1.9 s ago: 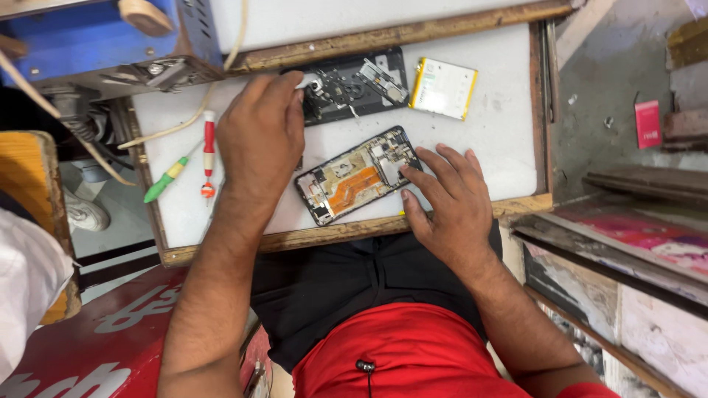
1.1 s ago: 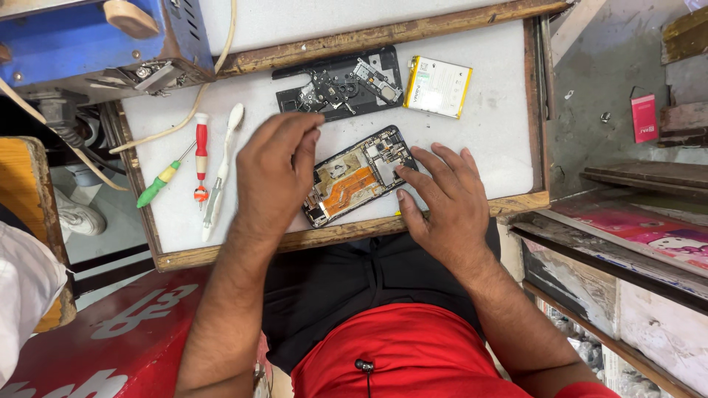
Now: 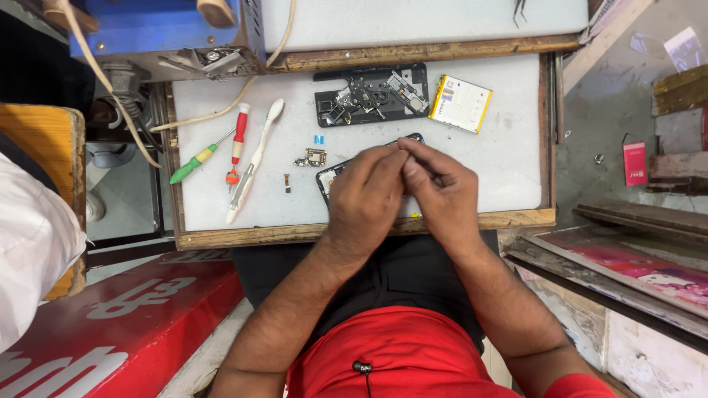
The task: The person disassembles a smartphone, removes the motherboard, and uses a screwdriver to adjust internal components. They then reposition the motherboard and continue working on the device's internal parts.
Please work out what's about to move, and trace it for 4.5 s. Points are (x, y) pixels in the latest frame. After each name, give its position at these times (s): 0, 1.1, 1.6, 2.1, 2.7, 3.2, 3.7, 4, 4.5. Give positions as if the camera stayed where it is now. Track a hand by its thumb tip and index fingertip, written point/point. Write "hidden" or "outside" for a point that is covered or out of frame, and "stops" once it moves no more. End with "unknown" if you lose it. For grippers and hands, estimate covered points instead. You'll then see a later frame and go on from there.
white toothbrush: (254, 161) hidden hidden hidden (361, 180) (370, 179) (372, 175) (372, 175) (355, 177)
small camera module: hidden (410, 149) (409, 150) (414, 153) hidden hidden hidden hidden (427, 163)
right hand: (408, 165)/(404, 142) (419, 158)/(413, 142) (417, 160)/(410, 146) (423, 160)/(419, 147) (425, 167)/(419, 156) (428, 166)/(422, 157) (426, 168)/(420, 159) (424, 168)/(420, 161) (435, 162)/(430, 155)

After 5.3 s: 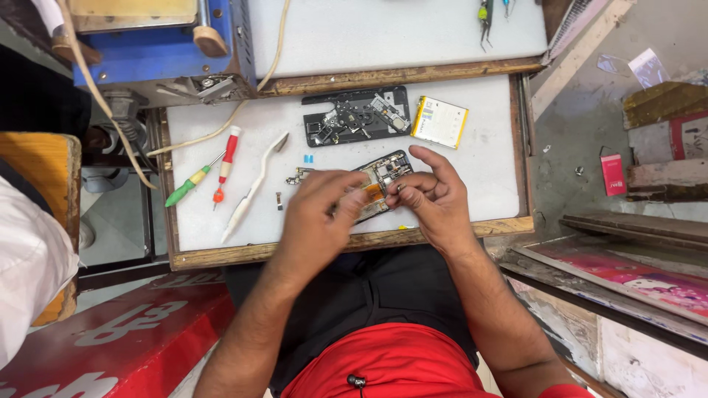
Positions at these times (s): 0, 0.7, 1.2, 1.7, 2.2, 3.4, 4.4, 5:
small camera module: (387, 190) (389, 176) (390, 165) hidden hidden hidden (391, 166) (391, 166)
left hand: (357, 192)/(358, 173) (373, 173)/(380, 158) (383, 171)/(385, 160) (371, 184)/(388, 166) (377, 190)/(387, 175) (364, 194)/(385, 167) (367, 196)/(396, 176) (390, 199)/(398, 177)
right hand: (406, 191)/(412, 150) (472, 169)/(455, 181) (471, 164)/(456, 174) (469, 164)/(458, 163) (463, 167)/(457, 165) (456, 167)/(446, 165) (434, 184)/(409, 167) (437, 179)/(412, 165)

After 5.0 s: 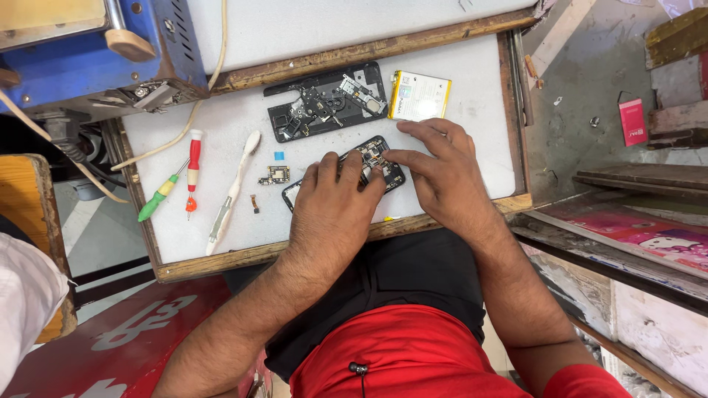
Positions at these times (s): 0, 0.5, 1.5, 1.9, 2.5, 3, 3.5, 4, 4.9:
opened smartphone with orange flex cable: (354, 175) (354, 175) (347, 188) (340, 214) (346, 210) (348, 210) (349, 211) (346, 211) (318, 207)
small camera module: (361, 159) (361, 159) (344, 150) (334, 181) (340, 182) (339, 183) (339, 184) (336, 182) (300, 177)
left hand: (365, 194)/(372, 170) (341, 223)/(326, 169) (363, 233)/(308, 198) (342, 201)/(314, 151) (349, 196)/(332, 156) (349, 194)/(338, 161) (351, 195)/(339, 169) (355, 199)/(332, 157) (320, 186)/(296, 145)
right hand: (416, 167)/(386, 154) (411, 166)/(395, 149) (377, 159)/(388, 101) (360, 182)/(364, 121) (371, 184)/(374, 126) (369, 185)/(373, 130) (369, 185)/(373, 129) (368, 184)/(370, 128) (368, 194)/(371, 131)

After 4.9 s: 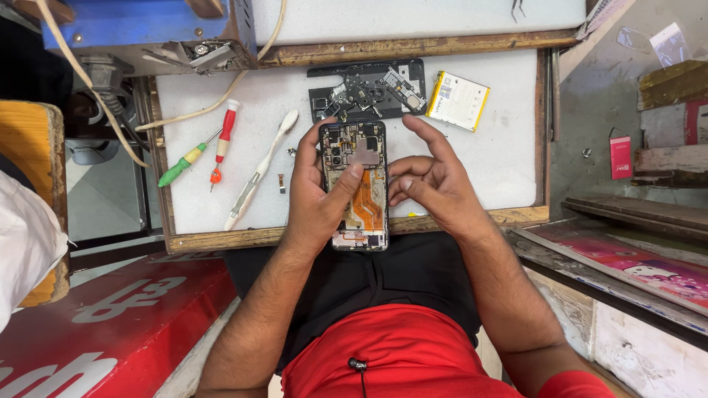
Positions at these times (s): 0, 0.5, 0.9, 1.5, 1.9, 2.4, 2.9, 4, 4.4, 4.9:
opened smartphone with orange flex cable: (356, 186) (352, 183) (346, 179) (354, 182) (353, 183) (356, 183) (362, 186) (360, 193) (362, 195) (366, 197)
small camera module: (335, 156) (331, 155) (324, 154) (334, 157) (332, 156) (338, 158) (343, 160) (339, 170) (344, 174) (347, 173)
left hand: (358, 166)/(336, 123) (355, 163)/(329, 121) (348, 159)/(318, 120) (358, 165)/(328, 122) (355, 164)/(324, 122) (361, 166)/(332, 123) (365, 169)/(338, 126) (378, 171)/(345, 132) (379, 175)/(351, 138) (383, 180)/(355, 133)
right hand: (402, 181)/(410, 120) (393, 191)/(400, 134) (391, 206)/(395, 134) (390, 198)/(394, 131) (393, 207)/(384, 142) (394, 199)/(386, 147) (395, 182)/(387, 155) (390, 181)/(382, 172) (394, 182)/(395, 183) (398, 187)/(395, 184)

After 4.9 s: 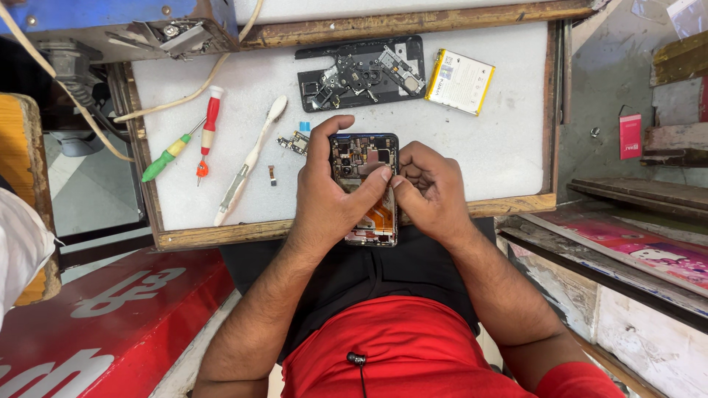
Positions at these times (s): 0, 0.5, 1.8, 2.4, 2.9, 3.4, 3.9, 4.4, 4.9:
left hand: (383, 172)/(352, 122) (386, 170)/(354, 117) (390, 176)/(360, 130) (387, 177)/(363, 133) (384, 173)/(365, 132) (387, 176)/(355, 121) (380, 183)/(396, 161) (376, 183)/(393, 163) (381, 176)/(360, 127)

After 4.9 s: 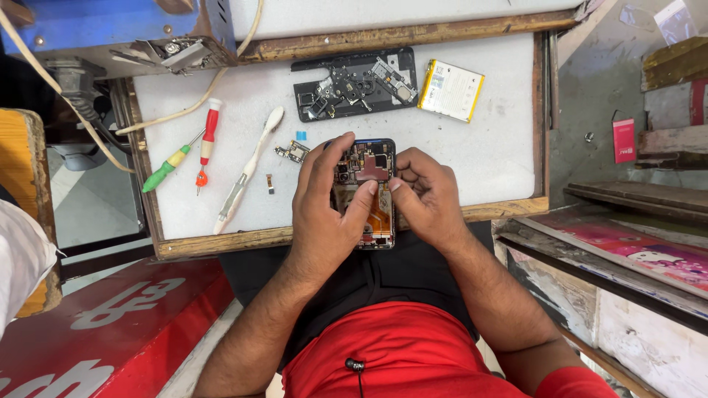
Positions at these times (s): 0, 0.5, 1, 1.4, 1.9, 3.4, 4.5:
opened smartphone with orange flex cable: (364, 193) (349, 186) (356, 187) (356, 191) (355, 195) (370, 197) (370, 199)
left hand: (372, 184)/(350, 136) (354, 172)/(321, 125) (363, 179)/(334, 131) (370, 175)/(339, 128) (370, 177)/(340, 132) (375, 178)/(356, 146) (374, 190)/(359, 150)
right hand: (396, 181)/(394, 177) (383, 205)/(372, 160) (390, 187)/(380, 162) (384, 195)/(378, 170) (383, 198)/(377, 169) (387, 181)/(386, 176) (392, 182)/(386, 176)

